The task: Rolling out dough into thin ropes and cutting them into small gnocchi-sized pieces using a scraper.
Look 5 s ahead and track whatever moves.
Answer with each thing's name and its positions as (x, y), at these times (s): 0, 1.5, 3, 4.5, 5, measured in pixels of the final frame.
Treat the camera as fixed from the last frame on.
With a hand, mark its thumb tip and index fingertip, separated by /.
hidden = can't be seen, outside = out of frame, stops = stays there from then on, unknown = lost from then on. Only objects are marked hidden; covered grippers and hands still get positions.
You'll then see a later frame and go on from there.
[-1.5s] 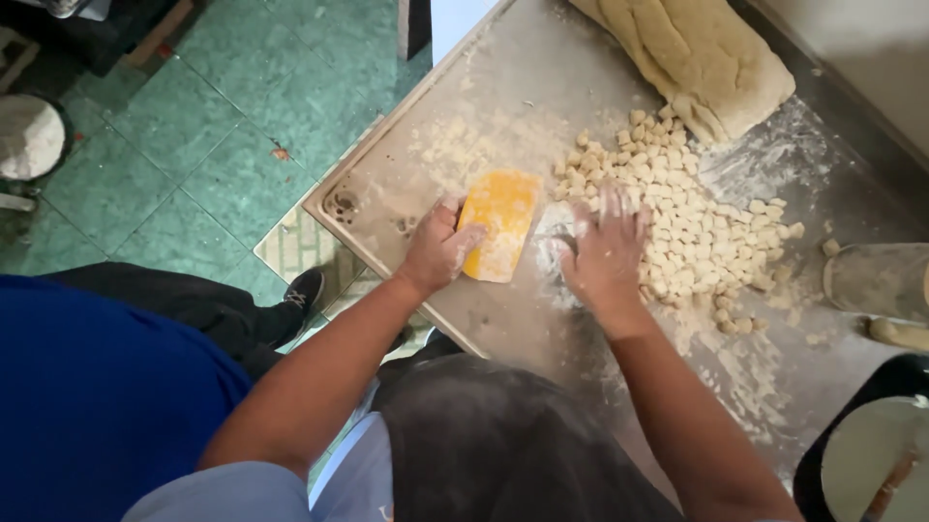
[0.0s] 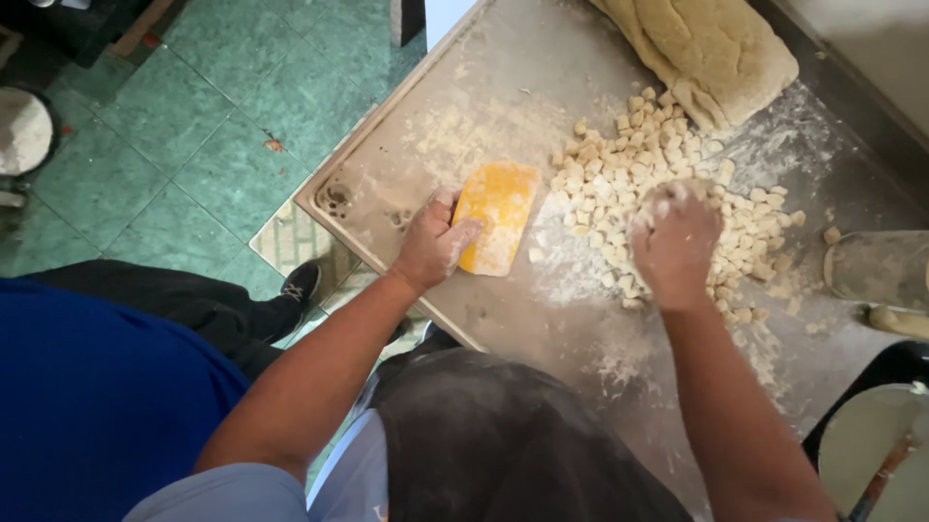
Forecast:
yellow plastic dough scraper: (495, 218) (505, 219) (583, 178) (484, 219) (484, 219)
pile of small gnocchi dough pieces: (660, 203) (653, 195) (697, 211) hidden (659, 187)
left hand: (475, 222)/(476, 201) (492, 219)/(484, 195) (575, 167)/(560, 152) (469, 228)/(446, 187) (475, 234)/(441, 190)
right hand: (638, 218)/(650, 199) (598, 257)/(594, 243) (607, 232)/(655, 192) unknown

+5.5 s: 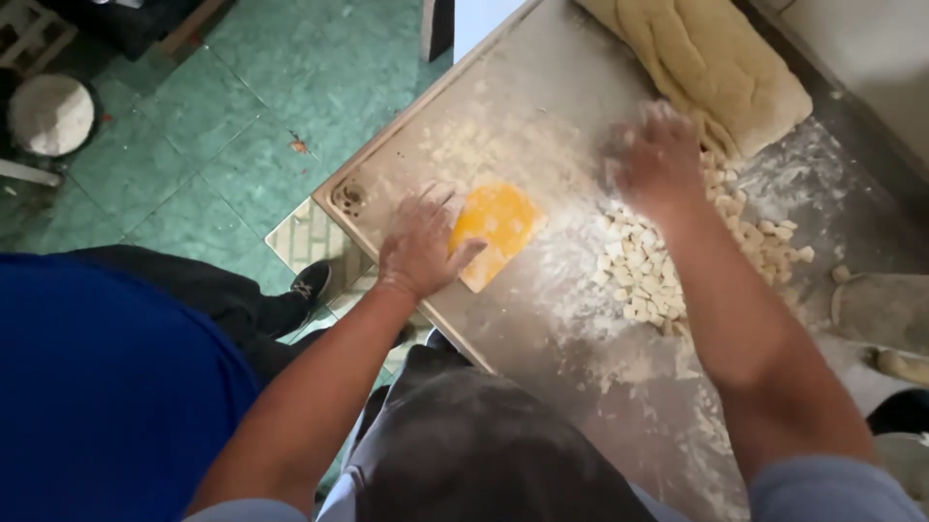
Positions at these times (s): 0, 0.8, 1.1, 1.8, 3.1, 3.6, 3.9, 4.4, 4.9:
pile of small gnocchi dough pieces: (690, 246) (688, 251) (717, 237) (741, 234) (724, 246) (752, 235) (733, 250) (752, 233) (751, 234)
right hand: (615, 146)/(623, 121) (699, 184)/(713, 181) (625, 144)/(632, 154) (606, 222)/(601, 190) (806, 119)/(803, 130) (642, 195)/(641, 189) (715, 188)/(728, 187) (681, 180)/(656, 165) (675, 196)/(681, 190)

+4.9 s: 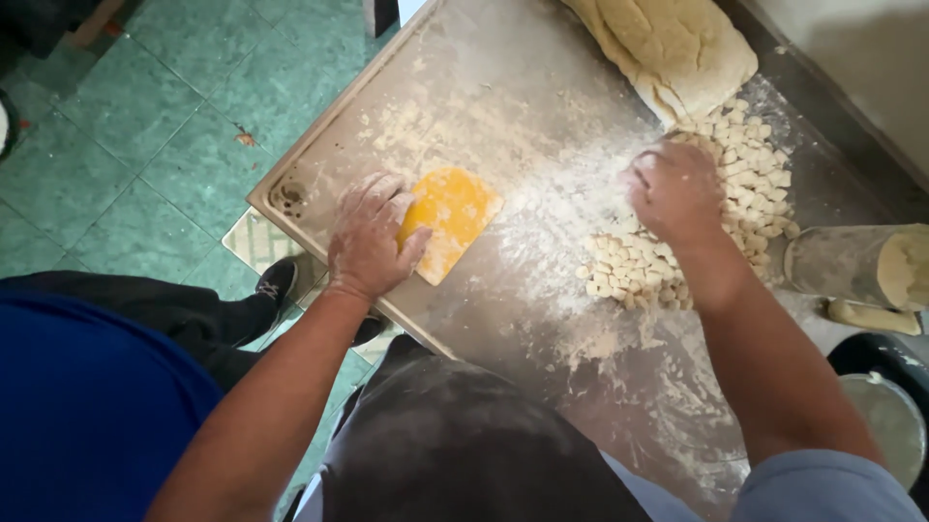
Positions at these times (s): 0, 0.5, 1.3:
right hand: (630, 174)/(636, 168) (689, 144)/(696, 151) (574, 285)/(576, 268)

